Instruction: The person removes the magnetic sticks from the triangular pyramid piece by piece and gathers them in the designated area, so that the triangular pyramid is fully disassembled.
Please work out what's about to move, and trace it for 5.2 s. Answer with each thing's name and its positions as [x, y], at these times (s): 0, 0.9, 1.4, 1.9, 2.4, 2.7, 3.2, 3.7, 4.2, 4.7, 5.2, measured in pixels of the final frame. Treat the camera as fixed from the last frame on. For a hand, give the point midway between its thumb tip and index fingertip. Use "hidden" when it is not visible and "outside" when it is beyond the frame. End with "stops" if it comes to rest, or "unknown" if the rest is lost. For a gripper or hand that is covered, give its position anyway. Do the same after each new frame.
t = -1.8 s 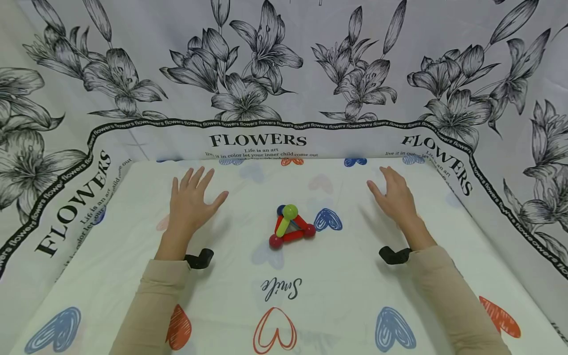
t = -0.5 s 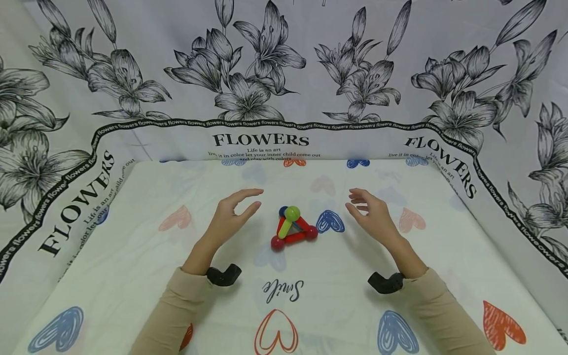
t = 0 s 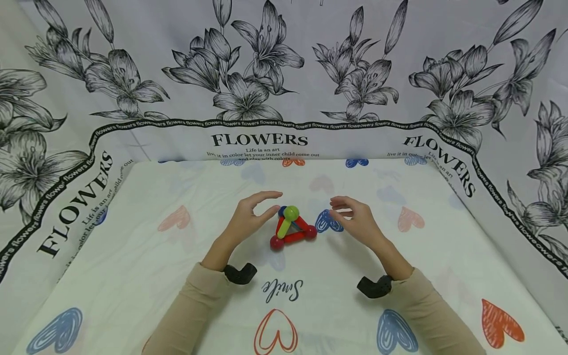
red magnetic stick: [302, 224] [302, 224] [301, 221] [303, 219] [304, 218] [304, 219] [309, 217] [312, 217] [312, 217] [310, 223] [310, 223]
left hand: [274, 203] [288, 212] [288, 214] [290, 216] [290, 216] [290, 216] [284, 214] unknown
right hand: [324, 208] [294, 220] [288, 219] [290, 220] [290, 220] [292, 219] [300, 217] [303, 217] [303, 217] [293, 209] [276, 213]

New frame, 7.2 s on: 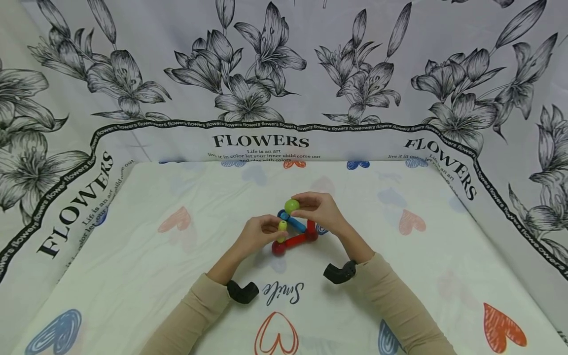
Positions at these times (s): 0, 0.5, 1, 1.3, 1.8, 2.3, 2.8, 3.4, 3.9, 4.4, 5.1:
green magnetic ball: [292, 206] [306, 202] [325, 195] [329, 191] stops
right hand: [286, 207] [301, 202] [319, 195] [323, 190] [327, 186] [325, 185] [328, 185] [329, 197] [315, 216] [307, 225] [306, 225]

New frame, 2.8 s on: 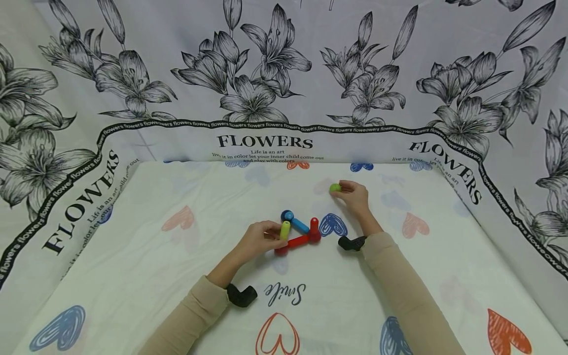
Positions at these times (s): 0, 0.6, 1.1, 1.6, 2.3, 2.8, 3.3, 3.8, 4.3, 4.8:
red magnetic stick: [314, 226] [314, 226] [314, 226] [314, 225] [316, 223] [322, 216] [327, 217] [342, 213] [354, 212] [361, 209]
right hand: [331, 187] [333, 198] [318, 217] [310, 226] [309, 227] [313, 220] [319, 220] [336, 216] [349, 214] [357, 211]

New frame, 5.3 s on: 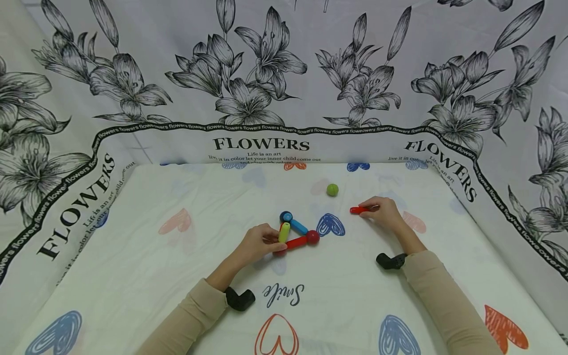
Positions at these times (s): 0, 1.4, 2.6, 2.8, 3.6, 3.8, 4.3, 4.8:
right hand: [356, 210] [342, 222] [293, 233] [287, 232] [278, 234] [279, 234] [281, 226] [289, 227]

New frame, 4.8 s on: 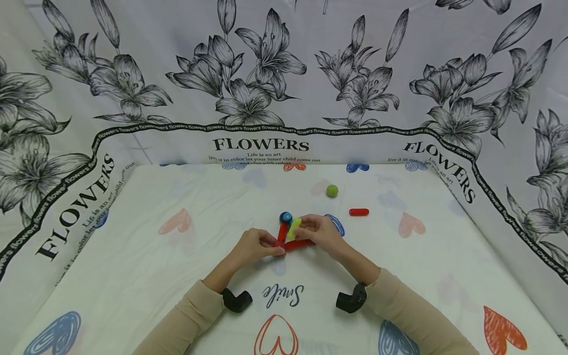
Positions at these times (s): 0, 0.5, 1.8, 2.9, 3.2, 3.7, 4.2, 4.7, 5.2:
yellow-green magnetic stick: [294, 229] [302, 231] [333, 225] [352, 222] [359, 221] [362, 221] [362, 222] [361, 222] hidden
left hand: [274, 250] [274, 250] [273, 250] [273, 250] [273, 250] [273, 250] [274, 250] [274, 248] [271, 233]
right hand: [288, 228] [296, 230] [328, 224] [346, 224] [353, 223] [357, 223] [358, 223] [359, 220] [344, 223]

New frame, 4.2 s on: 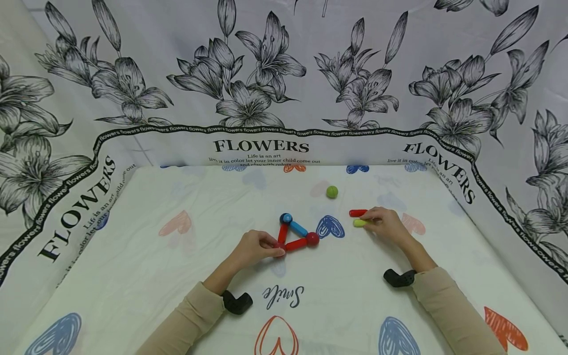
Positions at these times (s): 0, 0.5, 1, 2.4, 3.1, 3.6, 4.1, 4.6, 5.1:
light blue magnetic stick: [288, 218] [288, 218] [288, 218] [288, 218] [287, 218] [290, 211] [301, 218] [319, 224] [336, 226]
left hand: [274, 251] [274, 249] [271, 234] [279, 218] stops
right hand: [358, 224] [359, 221] [344, 224] [289, 219] [280, 219] [283, 215] [295, 222] [314, 228] [332, 229]

